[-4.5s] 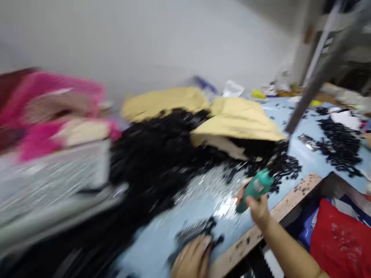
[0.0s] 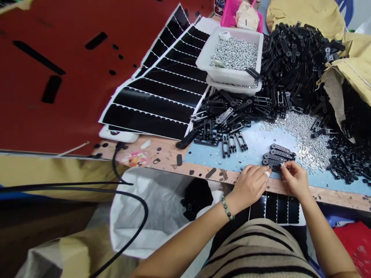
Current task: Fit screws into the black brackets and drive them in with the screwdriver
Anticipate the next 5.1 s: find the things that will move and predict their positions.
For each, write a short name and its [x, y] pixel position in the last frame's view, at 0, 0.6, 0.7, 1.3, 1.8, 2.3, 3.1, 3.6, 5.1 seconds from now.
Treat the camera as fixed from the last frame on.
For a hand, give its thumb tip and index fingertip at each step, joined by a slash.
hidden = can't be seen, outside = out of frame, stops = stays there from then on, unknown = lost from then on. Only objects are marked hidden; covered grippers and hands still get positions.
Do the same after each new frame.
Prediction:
left hand: [266, 180]/[273, 174] [266, 180]/[276, 169] [265, 181]/[276, 169] [261, 185]/[265, 167] [243, 166]/[243, 151] [258, 170]/[263, 166] [266, 185]/[268, 175] [268, 185]/[271, 172] [268, 186]/[273, 172]
right hand: [282, 167]/[281, 169] [281, 168]/[285, 167] [282, 169]/[288, 166] [252, 72]/[256, 80] [255, 106]/[258, 111] [288, 155]/[291, 156] [277, 158]/[280, 167] [276, 162]/[280, 169] [287, 159]/[285, 163]

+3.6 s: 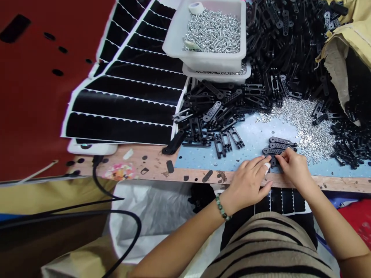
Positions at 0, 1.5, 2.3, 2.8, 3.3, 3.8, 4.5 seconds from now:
left hand: [270, 182]/[272, 168] [270, 182]/[274, 167] [263, 178]/[272, 160] [263, 165]/[268, 153] [265, 164]/[270, 153] [263, 166]/[271, 152] [188, 50]/[185, 28]
right hand: [277, 156]/[282, 162] [288, 152]/[286, 156] [272, 160]/[274, 158] [283, 151]/[281, 153] [277, 149]/[275, 152] [277, 150]/[280, 150] [273, 158]/[275, 153]

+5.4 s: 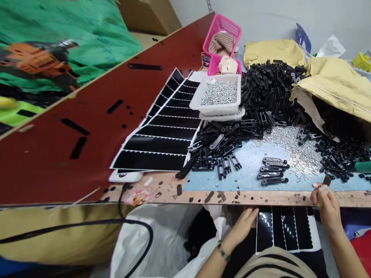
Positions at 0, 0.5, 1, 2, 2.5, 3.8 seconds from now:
small knife with pale green handle: [325, 187] [345, 202] [310, 186] [289, 183] [279, 181] hidden
black bracket: [274, 181] [274, 181] [274, 181] [269, 179] [269, 187] [276, 184]
black bracket: [271, 175] [271, 175] [271, 175] hidden hidden [270, 194]
right hand: [321, 188]/[316, 186] [337, 202]/[333, 201] [309, 182]/[305, 185] [279, 178]/[277, 176] [281, 188]/[276, 184] [282, 191]/[289, 201]

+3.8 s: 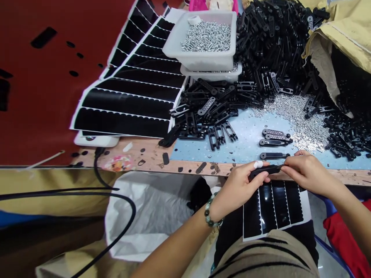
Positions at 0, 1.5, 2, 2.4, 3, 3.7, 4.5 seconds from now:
small knife with pale green handle: hidden [260, 106] [250, 83] [241, 65] stops
black bracket: [268, 170] [223, 156] [210, 152] [220, 147] [245, 151] [274, 176] [284, 162]
left hand: [267, 174]/[272, 164] [215, 160]/[223, 152] [202, 159]/[211, 149] [218, 153]/[226, 144] [246, 158]/[245, 145] [269, 177]/[275, 168] [285, 173]/[284, 152]
right hand: [282, 168]/[288, 178] [260, 109]/[257, 106] [229, 73]/[228, 79] [231, 140]/[225, 134] [256, 148]/[256, 151] [281, 176]/[279, 171] [321, 195]/[321, 191]

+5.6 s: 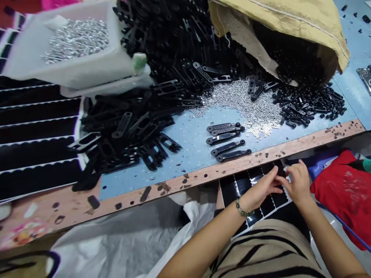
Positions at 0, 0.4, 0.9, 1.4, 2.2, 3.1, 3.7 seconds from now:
black sticker strip: hidden [244, 166] [229, 126] [217, 139] [217, 139] hidden hidden
left hand: [277, 169]/[287, 178] [244, 173]/[256, 165] [206, 146]/[215, 137] [205, 157]/[214, 147] [209, 152]/[216, 142] [202, 153]/[208, 142] [200, 154]/[207, 143]
right hand: [282, 176]/[286, 169] [256, 171]/[258, 166] [232, 133]/[240, 129] [222, 134]/[229, 140] [225, 135]/[237, 138] [213, 131]/[217, 134] [212, 131]/[217, 133]

